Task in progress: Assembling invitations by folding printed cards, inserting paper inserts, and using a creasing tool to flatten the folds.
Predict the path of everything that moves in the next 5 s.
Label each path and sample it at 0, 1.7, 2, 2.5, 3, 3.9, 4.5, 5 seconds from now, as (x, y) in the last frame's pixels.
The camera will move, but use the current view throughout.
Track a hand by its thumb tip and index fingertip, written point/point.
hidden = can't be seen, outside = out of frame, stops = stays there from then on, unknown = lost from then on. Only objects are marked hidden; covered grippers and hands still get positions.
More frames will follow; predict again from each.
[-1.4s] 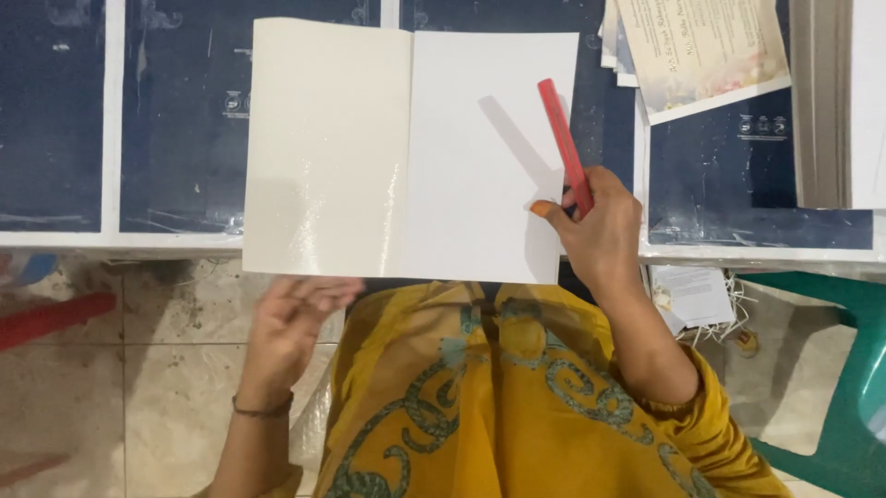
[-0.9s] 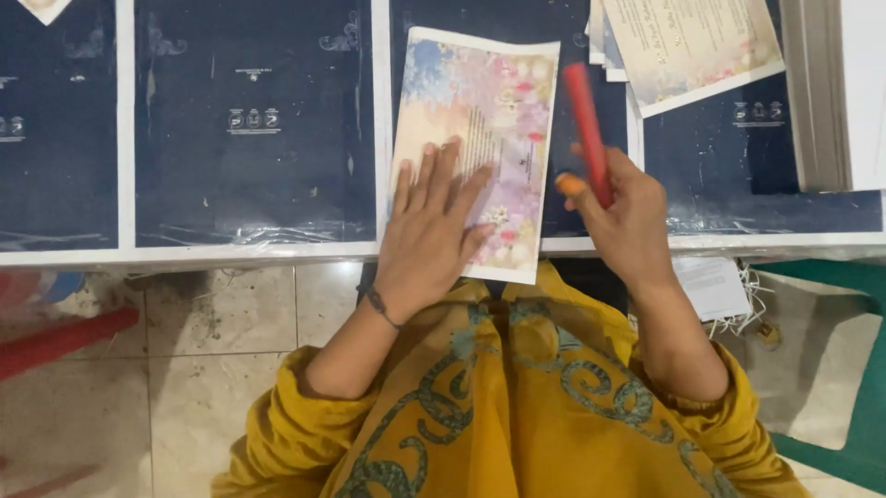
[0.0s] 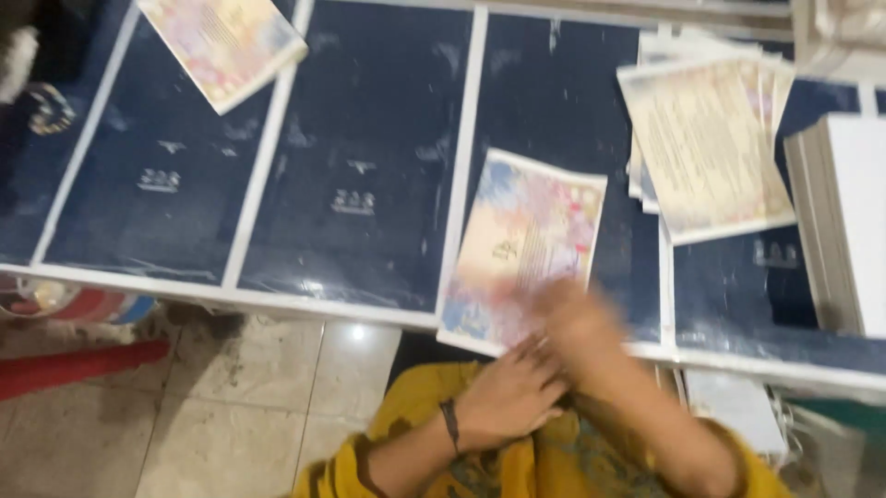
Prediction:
red creasing stick: hidden (786, 232) (709, 247) (615, 241) (654, 259) (417, 289) (606, 298) outside
floral invitation card: (523, 256) (703, 136) stops
floral invitation card: (221, 41) (207, 22) (219, 19) (197, 20) (212, 27) (462, 219) (472, 239) (492, 239)
left hand: (560, 402)/(577, 368) (216, 110)/(218, 105) (215, 110)/(211, 105) (220, 108)/(215, 104) (247, 99)/(239, 91) (428, 313)/(418, 297) (333, 311)/(355, 287) (336, 295)/(328, 270)
right hand: (507, 307)/(532, 321) (748, 277)/(758, 249) (687, 285)/(704, 266) (601, 280)/(610, 252) (638, 298)/(641, 282) (443, 313)/(442, 302) (636, 322)/(647, 320) outside

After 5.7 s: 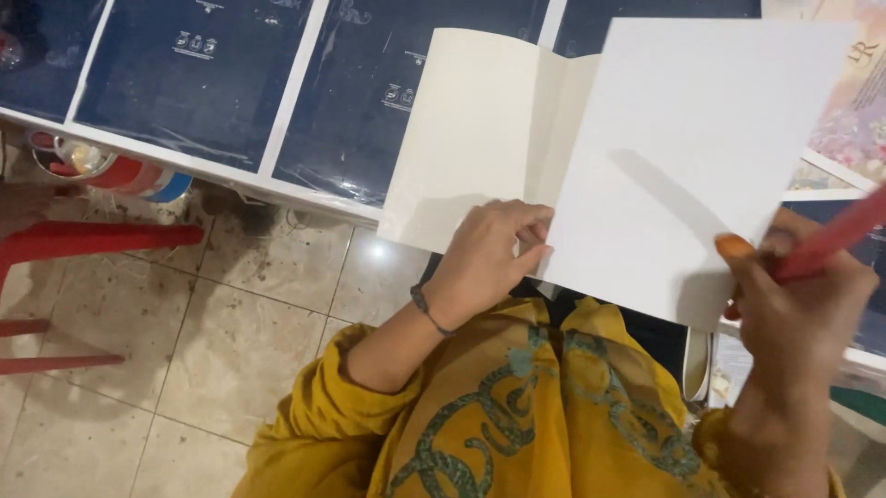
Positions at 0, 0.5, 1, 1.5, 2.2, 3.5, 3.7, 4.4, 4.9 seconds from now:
red creasing stick: (824, 246) (771, 206) (696, 188) (680, 192) (691, 216) (532, 141) (621, 150) outside (715, 155)
floral invitation card: (512, 152) (505, 153) (530, 160) (526, 163) (600, 177) (601, 184) (593, 186) (858, 83) (856, 69)
white insert sheet: (692, 166) (642, 175) (620, 182) (615, 185) hidden hidden hidden hidden hidden
left hand: (547, 250)/(555, 228) (524, 253)/(531, 225) (516, 252)/(532, 227) (460, 312)/(471, 270) (630, 260)/(622, 196) (565, 300)/(573, 282) (529, 289)/(528, 236) (555, 265)/(548, 233) (410, 44)/(410, 38)
right hand: (726, 239)/(751, 237) (683, 228)/(702, 229) (655, 237)/(697, 234) (652, 240)/(689, 238) (656, 253)/(684, 213) (575, 154)/(553, 159) (624, 170)/(600, 139) outside (704, 183)/(727, 141)

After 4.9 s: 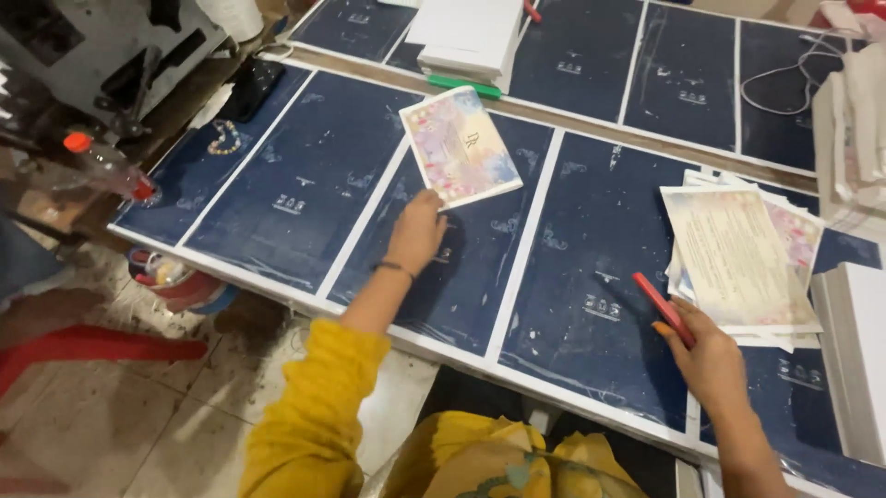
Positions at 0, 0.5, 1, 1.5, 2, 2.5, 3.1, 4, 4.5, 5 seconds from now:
red creasing stick: (664, 310) (622, 349) (641, 343) (687, 328) (660, 374) (698, 370) (646, 338) outside outside (773, 397)
floral invitation card: (460, 147) (467, 141) (470, 154) (607, 319) (599, 316) (611, 317) (541, 306) (542, 315) (543, 309) (527, 288)
white insert sheet: hidden hidden hidden hidden hidden hidden hidden outside (794, 349) (664, 316)
left hand: (444, 219)/(444, 215) (437, 207)/(433, 203) (475, 203)/(474, 192) (637, 296)/(615, 287) (600, 354)/(602, 343) (640, 371)/(623, 340) (426, 302)/(418, 298) (439, 299)/(431, 298) (447, 304)/(440, 297) (567, 371)/(563, 345)
right hand: (660, 331)/(672, 301) (639, 365)/(643, 340) (614, 355)/(624, 334) (615, 311)/(622, 317) (621, 365)/(623, 359) (641, 359)/(639, 358) (634, 369)/(647, 368) outside unknown

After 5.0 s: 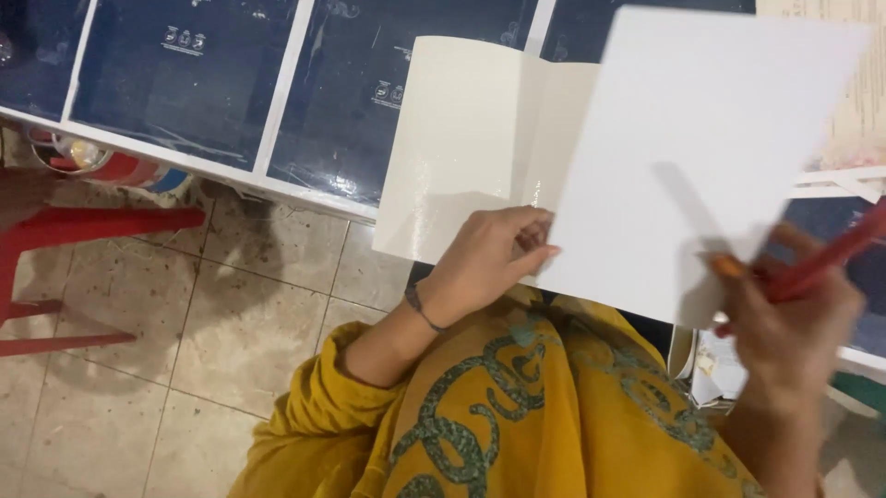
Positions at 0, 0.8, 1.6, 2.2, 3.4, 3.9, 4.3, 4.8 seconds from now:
red creasing stick: (817, 263) (724, 229) (670, 200) (632, 238) (576, 56) (724, 119) outside (797, 142)
floral invitation card: (505, 155) (504, 161) (513, 169) (587, 175) (581, 181) (601, 168) (763, 78) (848, 44)
white insert sheet: (699, 163) (632, 178) (598, 183) hidden hidden hidden hidden hidden
left hand: (558, 255)/(558, 219) (520, 252)/(522, 228) (422, 277)/(422, 239) (612, 254)/(607, 197) (594, 324)/(635, 295) (540, 265)/(539, 233) (426, 106)/(413, 75) (347, 38)/(333, 6)
right hand: (717, 252)/(760, 233) (654, 247)/(690, 236) (632, 247)/(668, 244) (618, 278)/(643, 227) (587, 51)/(619, 70) (712, 174)/(710, 150) (798, 148)/(835, 117) (766, 186)/(783, 163)

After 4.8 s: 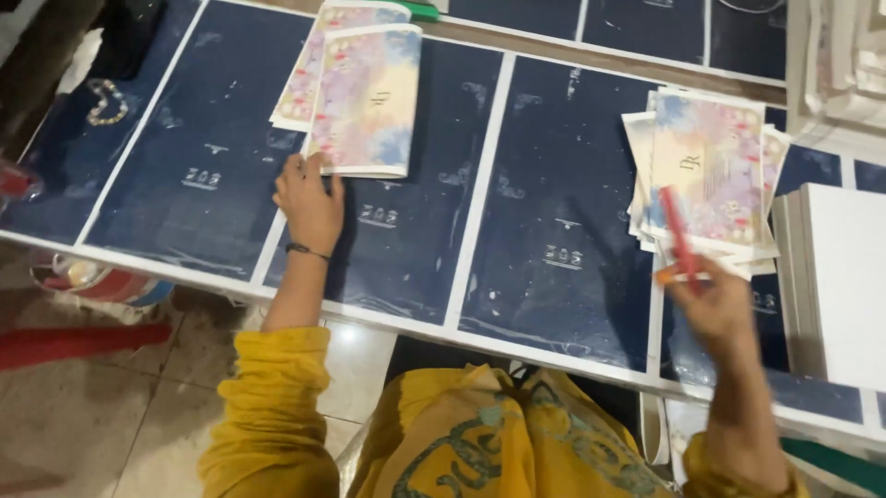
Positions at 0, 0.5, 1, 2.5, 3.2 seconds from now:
red creasing stick: (680, 241) (591, 262) (512, 315) hidden (648, 280)
floral invitation card: (365, 101) (431, 176) (458, 243) (486, 260) (454, 253)
white insert sheet: hidden hidden hidden (731, 276) (565, 268)
left hand: (332, 178)/(322, 157) (458, 241)/(462, 228) (463, 318)/(401, 251) (476, 309)/(482, 289) (475, 330)/(483, 304)
right hand: (668, 274)/(676, 256) (547, 296)/(565, 273) (523, 295)/(524, 293) (746, 310)/(766, 314) (597, 307)/(611, 325)

